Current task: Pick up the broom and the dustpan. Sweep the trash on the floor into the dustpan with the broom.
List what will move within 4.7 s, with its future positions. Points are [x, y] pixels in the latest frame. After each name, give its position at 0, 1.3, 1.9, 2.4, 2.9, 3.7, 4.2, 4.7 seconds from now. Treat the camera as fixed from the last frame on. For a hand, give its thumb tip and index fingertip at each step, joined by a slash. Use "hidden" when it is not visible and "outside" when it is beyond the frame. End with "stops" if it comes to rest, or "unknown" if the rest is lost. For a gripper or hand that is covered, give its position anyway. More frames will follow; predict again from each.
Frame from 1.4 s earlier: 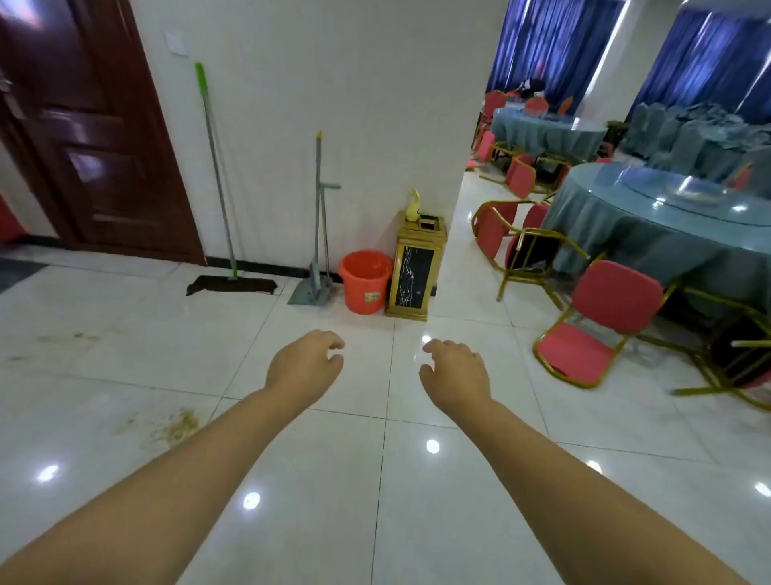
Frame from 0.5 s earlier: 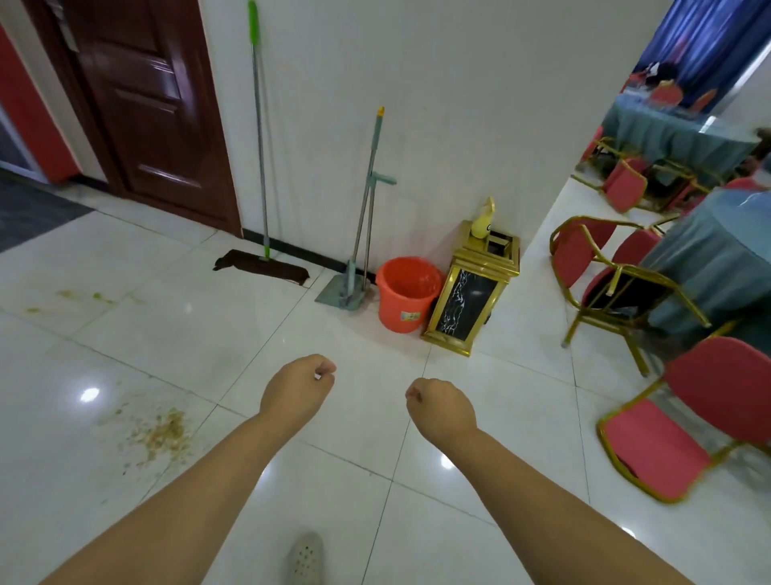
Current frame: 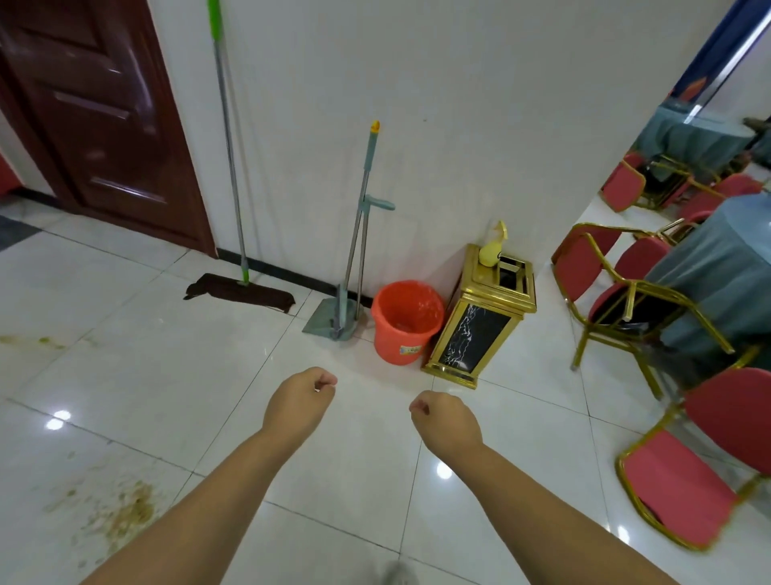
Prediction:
teal broom with yellow handle tip: [357, 232] [357, 232] [357, 232] [337, 241] [320, 245] [271, 284] [203, 301] [133, 345]
teal long-handled dustpan: [334, 317] [334, 317] [349, 208] [356, 212] [367, 218] [294, 244] [223, 278] [188, 340]
left hand: [326, 384]/[335, 379] [384, 199]/[387, 197] [385, 193]/[381, 200] [368, 201]/[369, 205] [358, 204]/[364, 209] [302, 227]/[318, 233] [237, 248]/[258, 257] [156, 320]/[190, 314]
right hand: [421, 403]/[412, 406] [417, 191]/[417, 198] [410, 181]/[406, 185] [397, 178]/[392, 178] [362, 174]/[360, 178] [306, 198]/[303, 203] [247, 216]/[256, 219] [201, 275]/[209, 276]

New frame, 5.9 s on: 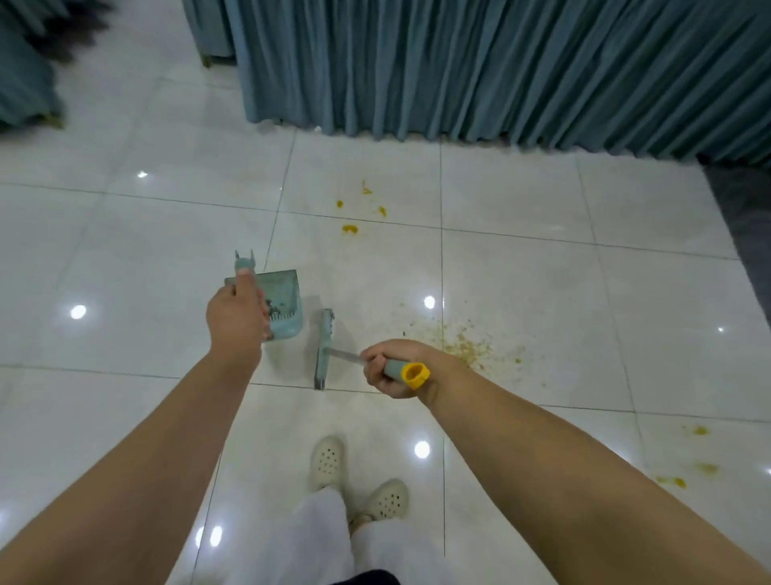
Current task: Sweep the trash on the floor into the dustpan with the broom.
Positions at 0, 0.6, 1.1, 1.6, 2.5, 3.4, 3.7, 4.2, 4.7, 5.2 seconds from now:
teal broom with yellow handle tip: [352, 357] [275, 298] [380, 296] [481, 341] [476, 394] [218, 493] [241, 453] [384, 360] [500, 362] [453, 430]
teal long-handled dustpan: [272, 303] [154, 274] [250, 249] [340, 284] [314, 362] [65, 512] [86, 512] [268, 397] [376, 352] [336, 398]
left hand: [243, 266]/[262, 295] [165, 243]/[187, 271] [246, 225]/[263, 251] [331, 256]/[346, 285] [307, 337]/[326, 368] [33, 495]/[65, 526] [56, 488]/[89, 514] [238, 378]/[255, 406] [356, 331]/[368, 358] [314, 364]/[326, 397]
right hand: [361, 361]/[364, 364] [297, 305]/[295, 304] [402, 305]/[404, 297] [507, 354]/[505, 351] [501, 408]/[500, 404] [251, 491]/[252, 490] [267, 451]/[267, 449] [410, 364]/[411, 363] [526, 372]/[527, 370] [492, 452]/[489, 455]

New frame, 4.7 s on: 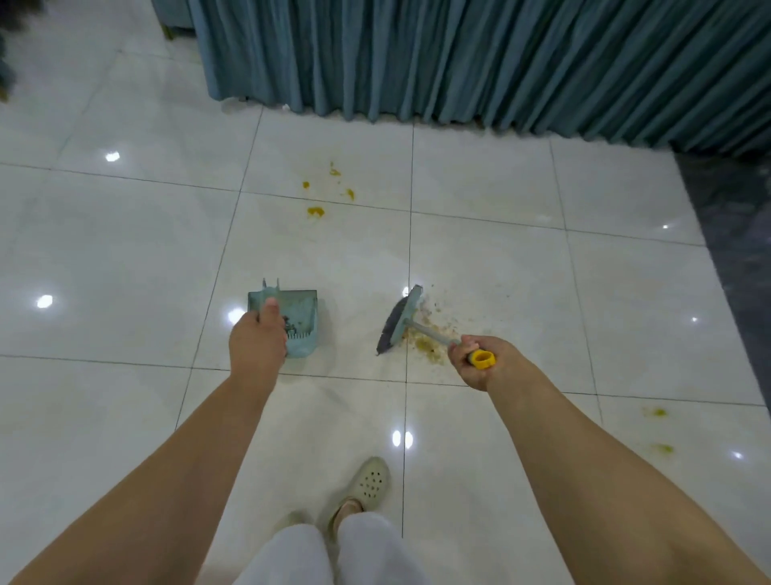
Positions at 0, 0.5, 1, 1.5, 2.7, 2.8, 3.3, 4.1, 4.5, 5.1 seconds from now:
teal broom with yellow handle tip: [434, 334] [371, 406] [302, 478] [500, 456] [567, 499] [571, 486] [572, 427] outside outside [450, 421]
teal long-handled dustpan: [289, 318] [234, 365] [171, 424] [366, 450] [450, 485] [459, 464] [481, 344] [454, 444] [455, 447] [498, 302]
left hand: [267, 296]/[280, 325] [208, 328]/[223, 364] [187, 387]/[203, 426] [346, 423]/[358, 445] [443, 450]/[456, 485] [454, 426]/[465, 462] [490, 295]/[479, 328] [493, 404]/[464, 427] [504, 410]/[471, 430] [537, 272]/[510, 293]
right hand: [459, 343]/[459, 341] [410, 425]/[406, 428] [342, 492]/[337, 501] [539, 472]/[538, 477] [609, 529]/[612, 539] [608, 518]/[609, 529] [582, 458]/[580, 460] outside outside [430, 420]/[440, 422]

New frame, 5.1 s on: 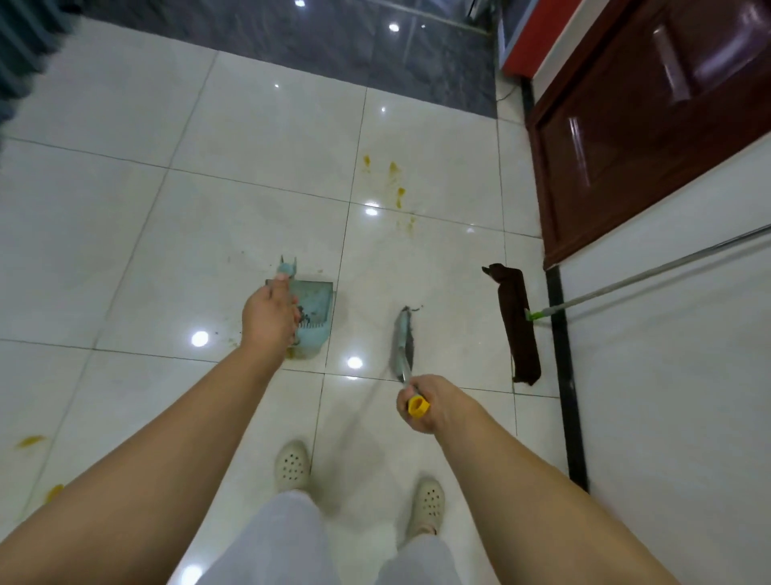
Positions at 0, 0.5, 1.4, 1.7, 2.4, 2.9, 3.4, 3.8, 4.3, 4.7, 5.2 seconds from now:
teal broom with yellow handle tip: [407, 374] [320, 341] [416, 272] [377, 240] [380, 187] [336, 174] [286, 162] [320, 116] [320, 88] [307, 96] [307, 160]
teal long-handled dustpan: [306, 315] [223, 282] [285, 238] [299, 211] [293, 168] [239, 137] [176, 111] [182, 96] [223, 69] [223, 84] [215, 158]
left hand: [279, 268]/[296, 300] [212, 246]/[231, 278] [255, 198]/[273, 230] [265, 172]/[285, 203] [260, 135]/[283, 161] [205, 113]/[229, 136] [150, 76]/[179, 105] [150, 62]/[178, 88] [177, 48]/[213, 73] [182, 76]/[216, 88] [172, 156]/[213, 163]
right hand: [404, 392]/[409, 385] [335, 358]/[331, 361] [413, 281]/[412, 276] [369, 258]/[368, 260] [385, 200]/[385, 198] [339, 185]/[341, 189] [307, 173]/[309, 179] [335, 127]/[335, 127] [326, 95]/[328, 92] [317, 115]/[314, 114] [331, 173]/[333, 173]

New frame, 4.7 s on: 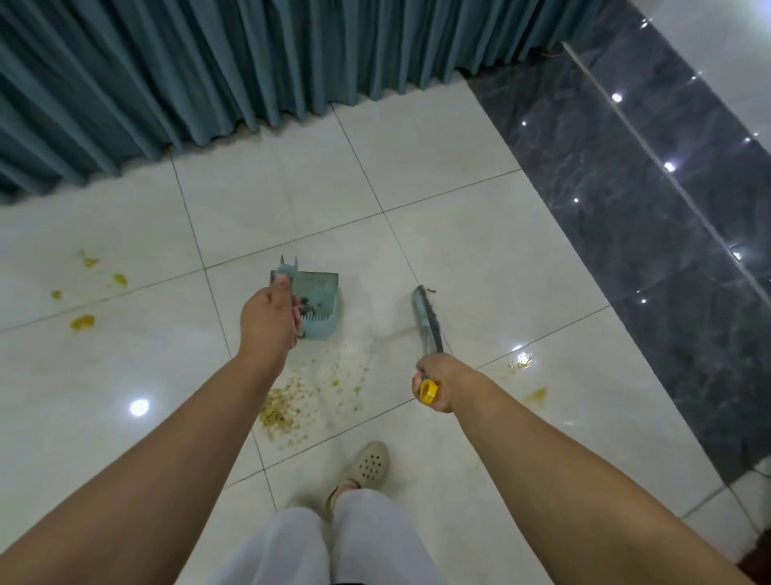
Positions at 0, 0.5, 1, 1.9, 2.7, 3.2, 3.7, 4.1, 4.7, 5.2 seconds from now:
teal broom with yellow handle tip: [430, 347] [336, 411] [254, 480] [492, 352] [502, 245] [419, 252] [352, 323] [382, 288] [473, 166] [397, 153]
teal long-handled dustpan: [312, 303] [188, 374] [105, 450] [332, 329] [433, 248] [330, 270] [253, 320] [265, 306] [347, 195] [330, 173]
left hand: [278, 271]/[298, 302] [147, 344]/[178, 377] [81, 399]/[124, 435] [315, 293]/[327, 323] [391, 231]/[401, 261] [290, 265]/[314, 291] [224, 298]/[249, 330] [232, 273]/[256, 307] [302, 168]/[325, 196] [276, 163]/[302, 189]
right hand: [417, 372]/[415, 369] [342, 448]/[337, 455] [275, 508]/[270, 523] [503, 371]/[501, 374] [497, 259]/[489, 254] [413, 277]/[415, 277] [363, 346]/[364, 350] [395, 306]/[396, 313] [480, 176]/[481, 174] [405, 169]/[410, 169]

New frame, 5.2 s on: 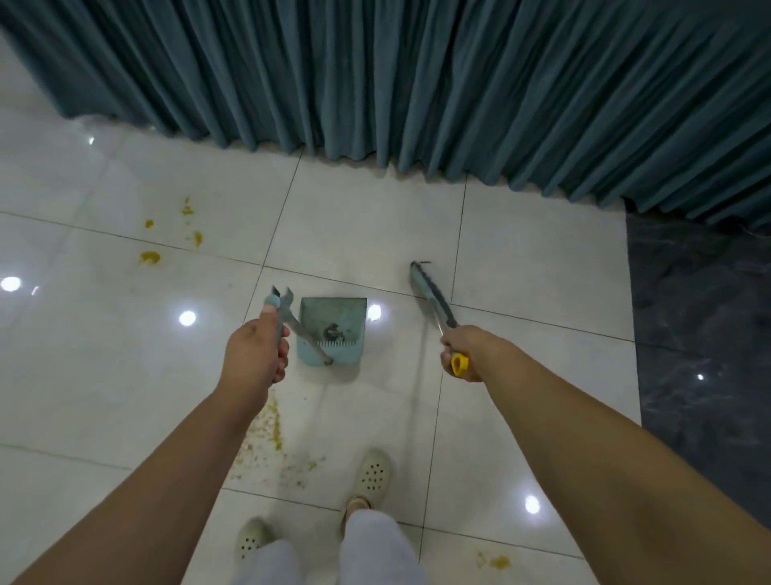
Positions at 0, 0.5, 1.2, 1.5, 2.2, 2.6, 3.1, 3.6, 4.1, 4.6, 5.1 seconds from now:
teal broom with yellow handle tip: [441, 324] [335, 373] [371, 263] [333, 289] [151, 490] [99, 579] [102, 572] [116, 435] [107, 470] [153, 544] [235, 515]
teal long-handled dustpan: [329, 330] [215, 358] [218, 325] [189, 337] outside outside outside outside outside outside outside
pile of yellow crumbs: [263, 434] [263, 434] [263, 434] [263, 434] [263, 434] [27, 581] outside [15, 584] [15, 584] outside outside
left hand: [268, 299]/[287, 333] [183, 323]/[207, 357] [161, 318]/[195, 344] [136, 332]/[173, 355] outside outside outside outside outside outside outside
right hand: [440, 346]/[442, 352] [352, 397]/[355, 410] [377, 281]/[379, 285] [344, 308]/[349, 312] [169, 527]/[191, 520] outside outside/[157, 580] [143, 444]/[147, 458] [139, 488]/[157, 481] [207, 569]/[214, 550] [260, 554]/[275, 534]

